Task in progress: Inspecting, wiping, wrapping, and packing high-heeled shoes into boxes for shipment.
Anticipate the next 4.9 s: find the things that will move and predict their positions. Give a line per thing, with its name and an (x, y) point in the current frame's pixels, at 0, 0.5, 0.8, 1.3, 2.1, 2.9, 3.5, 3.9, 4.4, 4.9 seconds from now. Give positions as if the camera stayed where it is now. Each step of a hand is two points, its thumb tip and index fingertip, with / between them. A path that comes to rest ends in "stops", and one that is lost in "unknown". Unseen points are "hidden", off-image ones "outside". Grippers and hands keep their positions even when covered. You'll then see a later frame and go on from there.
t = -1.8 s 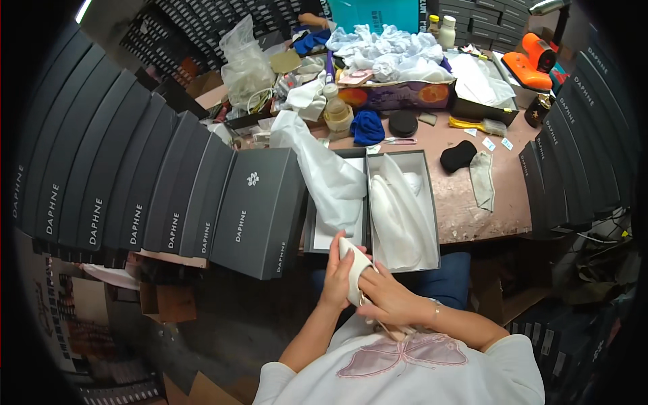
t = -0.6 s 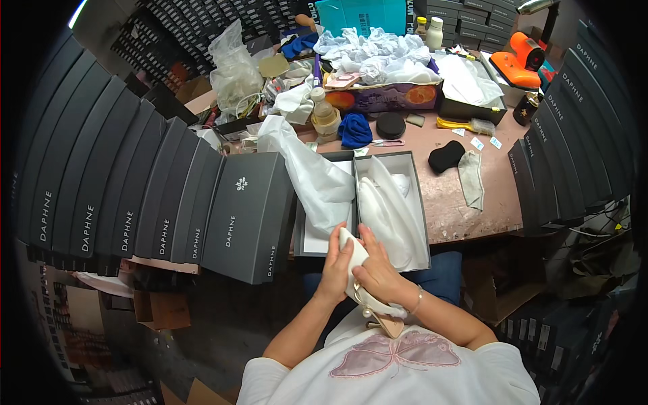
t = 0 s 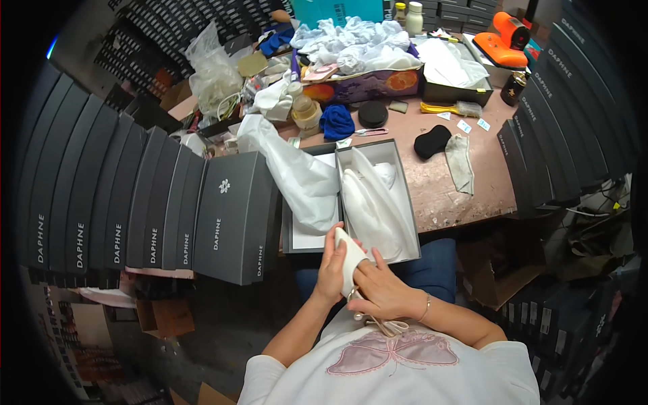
white slingback high-heeled shoe: (355, 273) (354, 261) (356, 263) (334, 250) (320, 241) (326, 239) (334, 216) (363, 201) (355, 215) (346, 230)
off-white wiping cloth: (460, 163) (460, 163) (460, 163) (460, 163) (460, 163) (460, 163) (460, 163) (457, 172) (421, 267) (363, 265)
crumpled white paper stuffing wad: (384, 174) (384, 174) (384, 171) (364, 182) hidden hidden hidden hidden hidden hidden
left hand: (334, 237)/(336, 222) (334, 263)/(346, 255) (343, 263)/(351, 254) (341, 269)/(330, 244) (321, 238)/(335, 225) (323, 242)/(347, 220) (330, 245)/(334, 222) (358, 231)/(350, 207) (338, 232)/(355, 216) (339, 244)/(362, 234)
right hand: (345, 308)/(347, 268) (340, 304)/(348, 273) (394, 195)/(389, 187) (368, 198)/(360, 177) (355, 256)/(346, 219) (363, 289)/(362, 278) (424, 201)/(422, 190) (454, 143)/(458, 140) (425, 251)/(422, 240) (362, 276)/(357, 261)

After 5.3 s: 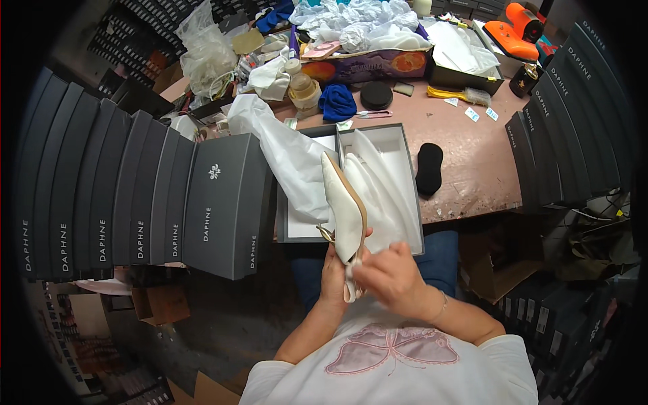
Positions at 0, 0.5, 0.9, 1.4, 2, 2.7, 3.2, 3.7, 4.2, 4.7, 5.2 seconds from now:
white slingback high-heeled shoe: (346, 221) (347, 220) (312, 213) (297, 220) (318, 223) (295, 166) (285, 186) stops
white slingback high-heeled shoe: (369, 193) (369, 193) (369, 193) (369, 193) (369, 193) (369, 193) (361, 189) (342, 195) (330, 215) (436, 163) (413, 221)
white translucent shoe dust bag: (380, 192) (380, 192) (380, 192) (380, 192) (380, 192) (380, 192) (359, 188) (337, 198) (316, 229) (319, 183) (339, 174)
off-white wiping cloth: (353, 269) (353, 257) (367, 287) (357, 272) (331, 276) (449, 149) stops
left hand: (343, 238)/(360, 226) (337, 236)/(356, 226) (294, 225)/(330, 209) (297, 230)/(320, 206) (311, 249)/(332, 238) (325, 206)/(295, 181) (373, 251)/(333, 194) (328, 233)/(325, 207) (284, 232)/(313, 220) (229, 232)/(256, 206) (397, 225)/(399, 201)
right hand: (365, 287)/(358, 275) (359, 284)/(353, 273) (376, 298)/(369, 293) (364, 287)/(354, 280) (347, 283)/(334, 277) (402, 194)/(406, 160) (371, 187)/(372, 158) (360, 191)/(368, 192) (370, 235)/(369, 208) (451, 178)/(452, 181) (442, 220)/(450, 193)

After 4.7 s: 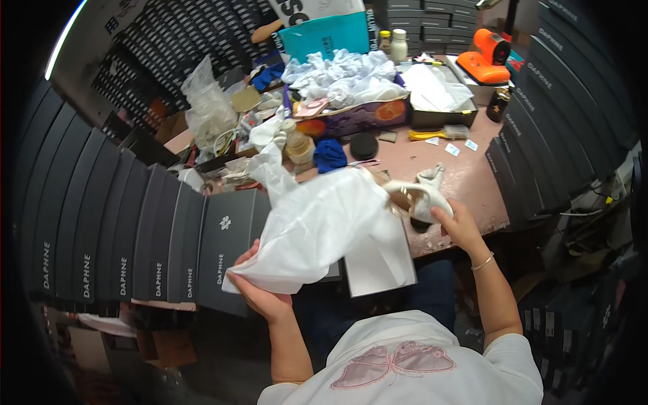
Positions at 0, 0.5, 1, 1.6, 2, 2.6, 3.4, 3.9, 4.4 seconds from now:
white slingback high-heeled shoe: (418, 200) (400, 255) (354, 274) (337, 268) (329, 273) (348, 300) (343, 301) (351, 301) (346, 296)
white translucent shoe dust bag: (314, 229) (327, 220) stops
crumpled white paper stuffing wad: hidden hidden (348, 262) (387, 228) stops
left hand: (241, 274)/(263, 252) (385, 259)/(387, 239) (352, 276)/(368, 270) (311, 267)/(347, 258) (300, 278)/(323, 260) (332, 271)/(333, 255) (312, 270)/(319, 259) (333, 268)/(337, 255) (323, 268)/(330, 256)
right hand: (432, 212)/(434, 214) (424, 249)/(430, 225) (360, 270)/(364, 264) (353, 262)/(347, 246) (318, 292)/(325, 279) (341, 331)/(339, 298) (318, 306)/(329, 279) (353, 325)/(354, 300) (330, 328)/(340, 302)

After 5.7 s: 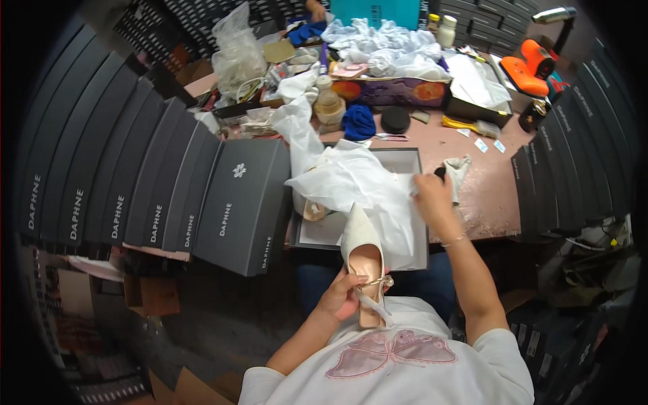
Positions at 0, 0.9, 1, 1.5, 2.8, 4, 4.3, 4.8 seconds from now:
white slingback high-heeled shoe: (364, 261) (355, 242) (333, 235) (337, 238) (343, 201) (337, 202) (338, 205) (316, 197)
off-white wiping cloth: (458, 175) (458, 175) (458, 175) (458, 175) (462, 157) (324, 87) (326, 86) (334, 80)
crumpled white paper stuffing wad: (414, 194) (346, 233) hidden hidden hidden hidden hidden hidden
left hand: (364, 279)/(374, 255) (344, 243)/(363, 238) (327, 237)/(349, 228) (331, 243)/(358, 222) (319, 233)/(345, 210) (316, 227)/(339, 206) (318, 232)/(338, 209) (310, 225)/(318, 201)
right hand: (419, 194)/(419, 181) (368, 242)/(369, 197) (379, 264)/(377, 216) (361, 294)/(356, 282) (465, 127)/(466, 130) (317, 90)/(322, 78) (324, 92)/(324, 79) (339, 85)/(342, 73)

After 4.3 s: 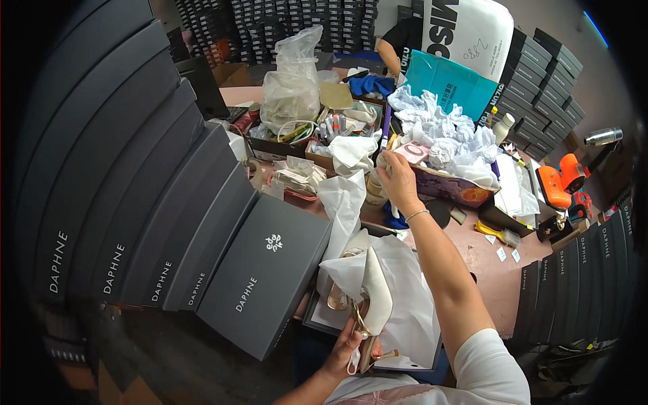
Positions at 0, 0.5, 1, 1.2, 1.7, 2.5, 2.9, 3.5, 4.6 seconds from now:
white slingback high-heeled shoe: (339, 288) (339, 288) (339, 288) (339, 288) (339, 288) (339, 288) hidden hidden (347, 264)
white slingback high-heeled shoe: (375, 307) (355, 294) (372, 318) (399, 329) (404, 344) (378, 330) (376, 333) (372, 336) (404, 315)
off-white wiping cloth: (384, 162) (398, 160) (438, 263) (435, 381) (408, 386) (396, 397) (396, 394) (368, 379) (500, 285)
left hand: (353, 334)/(369, 306) (347, 327)/(352, 295) (347, 340)/(376, 327) (371, 344)/(400, 339) (383, 355)/(403, 355) (365, 339)/(385, 334) (354, 352)/(394, 329) (346, 362)/(389, 343) (346, 292)/(334, 271)
right hand: (381, 168)/(385, 153) (401, 169)/(409, 156) (448, 269)/(445, 264) (440, 385)/(442, 377) (403, 395)/(410, 388) (398, 404)/(401, 393) outside/(397, 401) (375, 397)/(377, 391) (400, 331)/(424, 302)

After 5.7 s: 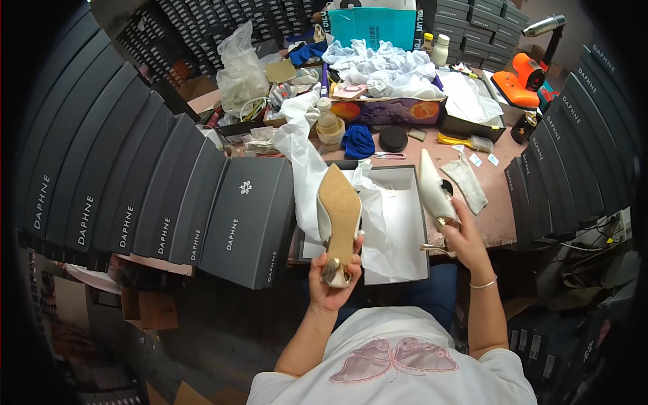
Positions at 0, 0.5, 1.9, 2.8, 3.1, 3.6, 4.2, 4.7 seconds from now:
white slingback high-heeled shoe: (339, 221) (371, 243) (482, 201) stops
white slingback high-heeled shoe: (436, 197) (416, 235) (462, 219) (429, 235) (452, 240) (413, 234) (411, 212) (421, 214)
white translucent shoe dust bag: (376, 223) (376, 223) (376, 223) (405, 165) (401, 177) (405, 191) (405, 197) (424, 222)
left hand: (324, 255)/(351, 235) (365, 272)/(391, 257) (349, 226)/(327, 193) (392, 209)/(400, 194) (374, 200)/(371, 180) (400, 212)/(412, 199) (435, 262)/(456, 252) (434, 311)/(433, 274)
right hand: (445, 229)/(444, 203) (433, 259)/(407, 249) (450, 255)/(451, 227) (441, 262)/(430, 225) (454, 266)/(448, 230) (411, 234)/(407, 223) (433, 208)/(417, 198) (426, 213)/(410, 201)

